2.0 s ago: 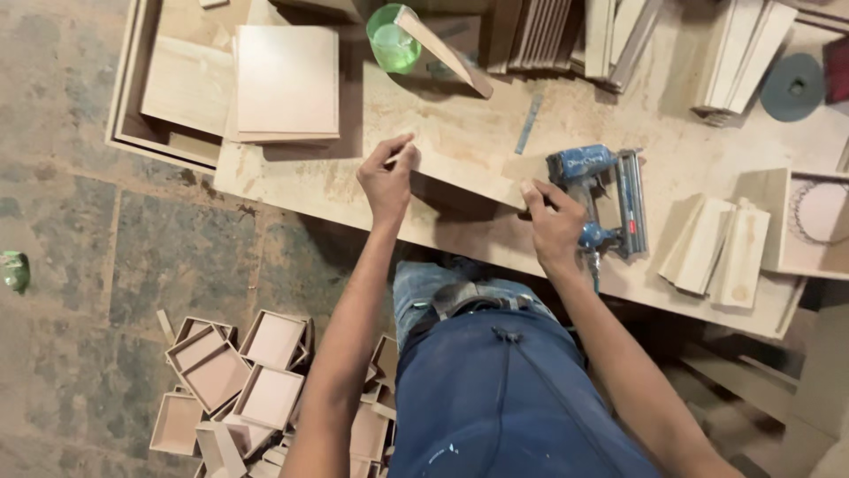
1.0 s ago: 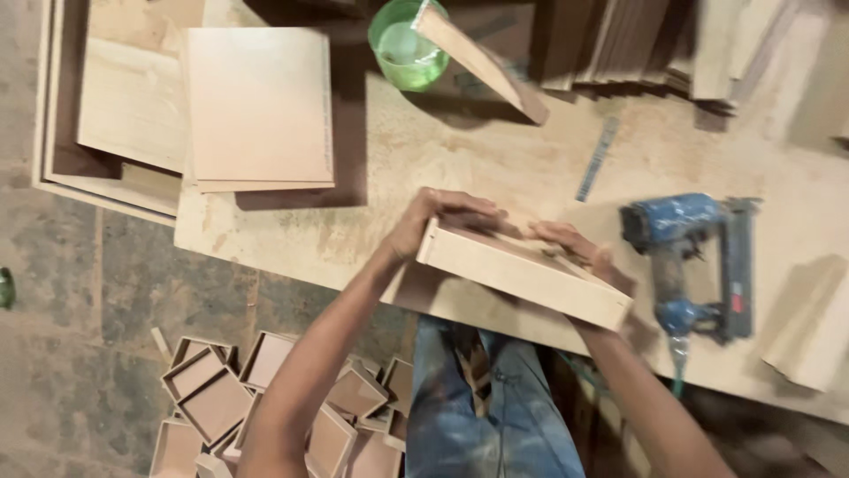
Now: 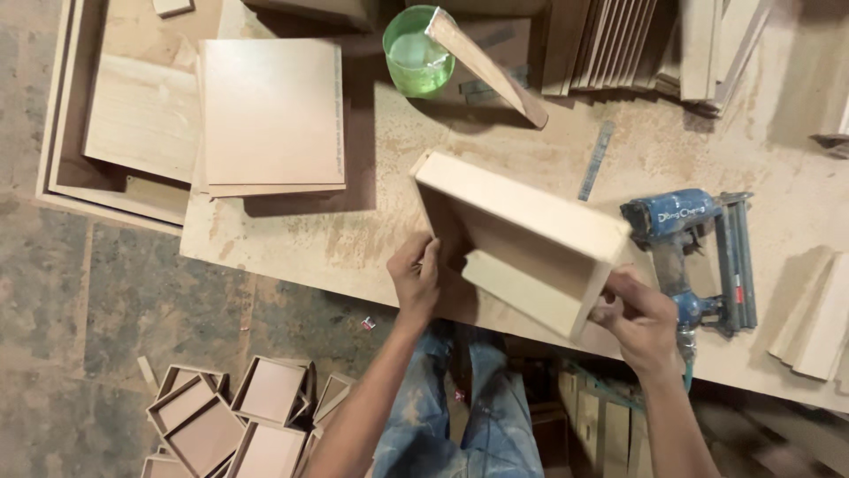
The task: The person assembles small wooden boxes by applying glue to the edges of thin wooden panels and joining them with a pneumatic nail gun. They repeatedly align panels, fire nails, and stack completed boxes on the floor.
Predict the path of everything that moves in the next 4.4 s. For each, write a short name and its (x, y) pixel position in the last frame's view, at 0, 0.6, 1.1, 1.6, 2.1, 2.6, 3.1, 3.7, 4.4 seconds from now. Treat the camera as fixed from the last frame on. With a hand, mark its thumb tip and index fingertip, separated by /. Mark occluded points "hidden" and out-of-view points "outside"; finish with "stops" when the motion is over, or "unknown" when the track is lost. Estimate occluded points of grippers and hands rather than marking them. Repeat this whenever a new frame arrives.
shallow wooden box: (517, 243) (505, 225) (501, 235) (510, 233) (510, 243) (507, 271) (486, 249) (478, 248) (475, 247)
blue pneumatic nail gun: (690, 256) (690, 256) (690, 256) (690, 256) (674, 250) (689, 308) (607, 384) (614, 394) (624, 405)
left hand: (436, 242)/(436, 242) (464, 250)/(459, 252) (494, 349)/(482, 320) (500, 337)/(501, 321) (497, 350)/(501, 332) (457, 373)/(486, 359) (443, 359)/(476, 345) (442, 351)/(474, 342) (444, 348)/(471, 341)
right hand: (600, 302)/(600, 280) (525, 282)/(533, 255) (538, 289)/(540, 271) (527, 337)/(539, 325) (632, 292)/(679, 260) (696, 368)/(700, 354) outside outside outside

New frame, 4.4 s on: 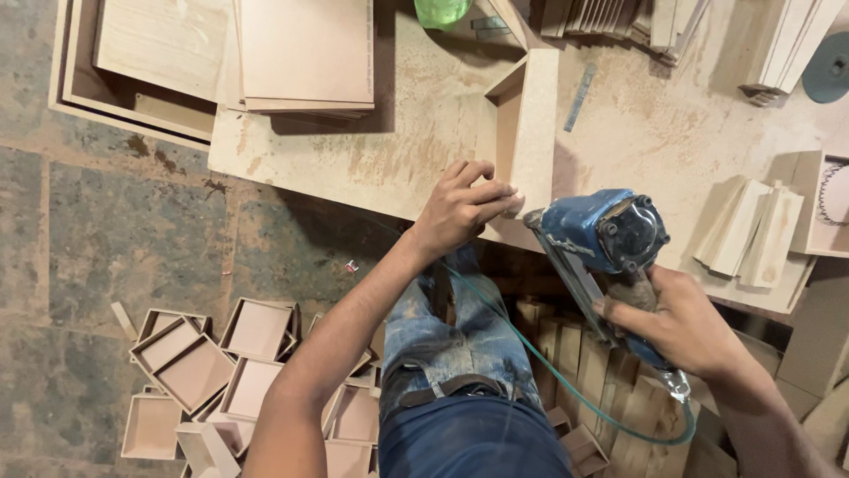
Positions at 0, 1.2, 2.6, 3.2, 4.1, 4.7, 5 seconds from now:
shallow wooden box: (527, 130) (532, 135) (581, 131) (553, 109) (553, 89) stops
blue pneumatic nail gun: (605, 268) (629, 278) (673, 221) (695, 217) stops
left hand: (496, 208)/(520, 197) (492, 212)/(520, 197) (562, 156)/(565, 118) (547, 102)/(573, 90) (587, 175)/(591, 162) stops
right hand: (601, 304)/(605, 285) (623, 320)/(628, 317) (628, 202)/(646, 172) (609, 159)/(611, 125) (599, 160)/(598, 141) (606, 160)/(603, 145) (611, 162)/(604, 146)

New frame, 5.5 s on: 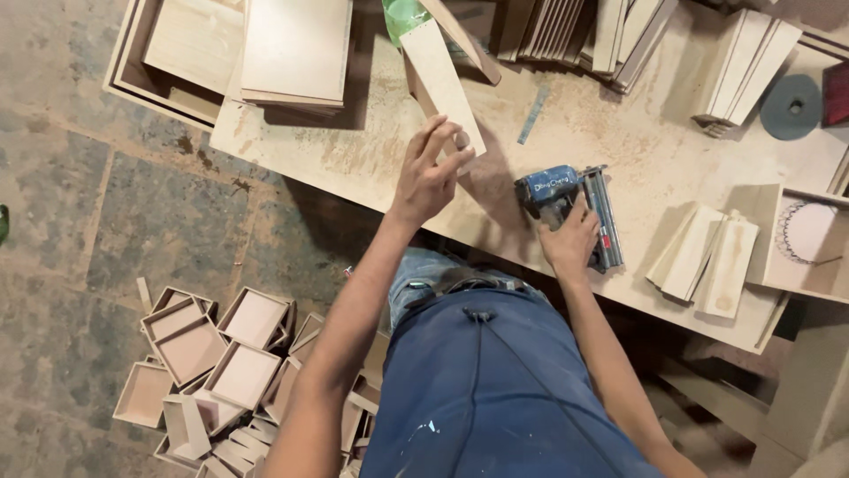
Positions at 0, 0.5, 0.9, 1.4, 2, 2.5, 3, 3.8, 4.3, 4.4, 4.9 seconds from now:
shallow wooden box: (440, 90) (426, 86) (416, 79) (411, 76) (412, 74) (415, 76) (431, 62) (462, 136) (454, 119) (447, 122) (444, 120)
blue pneumatic nail gun: (572, 215) (581, 203) (521, 177) (520, 171) (531, 174) (566, 170) (578, 202) stops
left hand: (450, 166)/(467, 154) (438, 147)/(449, 139) (428, 143)/(440, 131) (432, 142)/(439, 128) (430, 137)/(439, 126) (433, 135)/(440, 126) (476, 98)/(404, 48) (424, 156)/(426, 143) (443, 162)/(444, 148) (457, 185)/(447, 161) (470, 191)/(467, 176)
right hand: (541, 223)/(585, 190) (568, 206)/(574, 205) (521, 211)/(535, 208) (515, 201)/(527, 200) (520, 199)/(533, 201) (538, 185)/(566, 170) (539, 201)/(580, 169) (499, 158)/(523, 127) (461, 190)/(492, 143) (464, 195)/(487, 150) (490, 186)/(489, 172)

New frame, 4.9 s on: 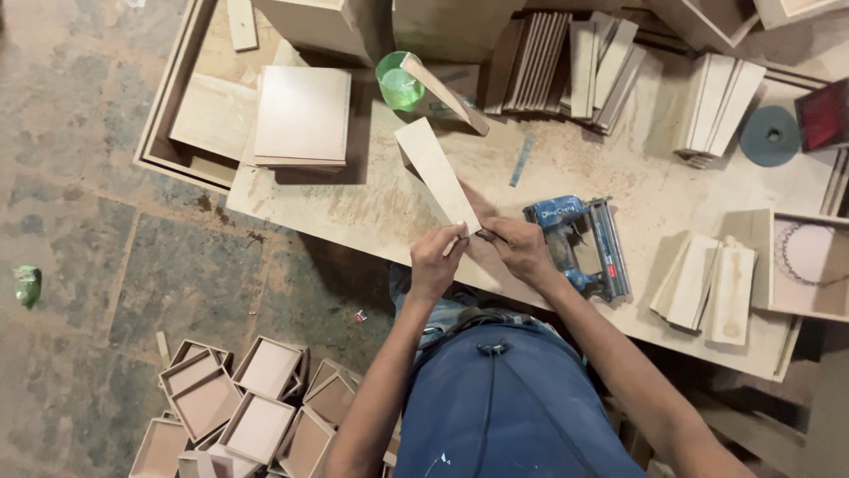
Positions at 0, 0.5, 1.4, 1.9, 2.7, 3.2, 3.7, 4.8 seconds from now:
shallow wooden box: (436, 178) (435, 178) (433, 179) (432, 181) (425, 176) stops
blue pneumatic nail gun: (580, 244) (580, 244) (580, 244) (576, 246) (553, 239) (531, 240) (530, 243) (556, 243)
left hand: (466, 240)/(462, 227) (463, 238)/(460, 227) (438, 245)/(458, 229) (439, 238)/(453, 225) (432, 230)/(446, 217) (437, 231)/(443, 219) (440, 230)/(444, 216) (431, 230)/(442, 216)
right hand: (484, 234)/(483, 222) (482, 236)/(482, 223) (458, 243)/(479, 231) (527, 243)/(564, 213) (546, 279)/(549, 271) (527, 278)/(536, 275) (528, 277)/(527, 268) (539, 278)/(545, 263)

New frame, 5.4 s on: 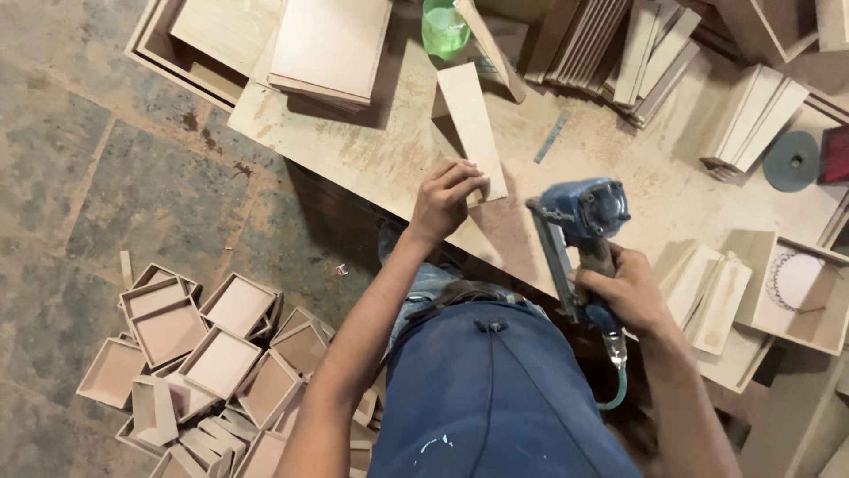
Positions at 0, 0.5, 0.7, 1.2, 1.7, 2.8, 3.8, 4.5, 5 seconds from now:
shallow wooden box: (470, 133) (467, 132) (464, 131) (465, 129) (470, 128) (535, 168) (473, 152) stops
blue pneumatic nail gun: (580, 246) (551, 225) (546, 222) (569, 223) (580, 233) (620, 249) stops
left hand: (465, 187)/(483, 179) (470, 189)/(481, 181) (469, 186)/(479, 179) (465, 187)/(479, 178) (502, 155)/(449, 106) (456, 176)/(449, 99) (461, 157)/(499, 149) (471, 214)/(474, 199) (472, 215)/(475, 202)
right hand: (574, 275)/(574, 263) (563, 259)/(564, 250) (564, 257)/(564, 249) (573, 254)/(579, 246) (547, 238)/(582, 208) (571, 226)/(579, 196) (500, 213)/(502, 197) (500, 212)/(501, 204) (499, 215)/(501, 205)

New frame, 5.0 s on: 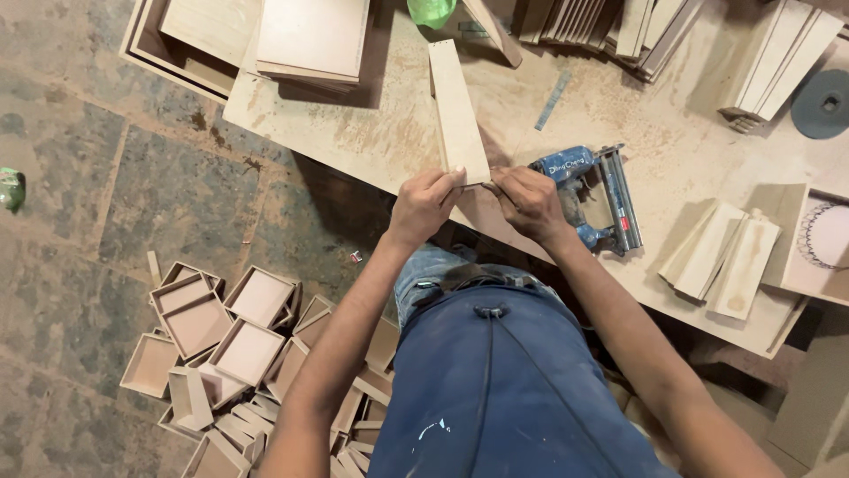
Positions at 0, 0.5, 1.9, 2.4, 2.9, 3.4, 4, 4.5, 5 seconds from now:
shallow wooden box: (458, 114) (455, 115) (420, 107) stops
blue pneumatic nail gun: (590, 197) (590, 197) (446, 201) (442, 201) (450, 203) (462, 202) (464, 199) (469, 197) (481, 199)
left hand: (462, 187)/(463, 173) (450, 189)/(461, 173) (414, 170)/(431, 156) (417, 168)/(433, 156) stops
right hand: (491, 185)/(492, 174) (531, 195)/(533, 168) (482, 242)/(503, 245) (479, 242)/(498, 239) (489, 243)/(511, 237) (497, 244)/(517, 240) (498, 243)/(515, 241) (501, 243)/(523, 244) (510, 243)/(530, 244)

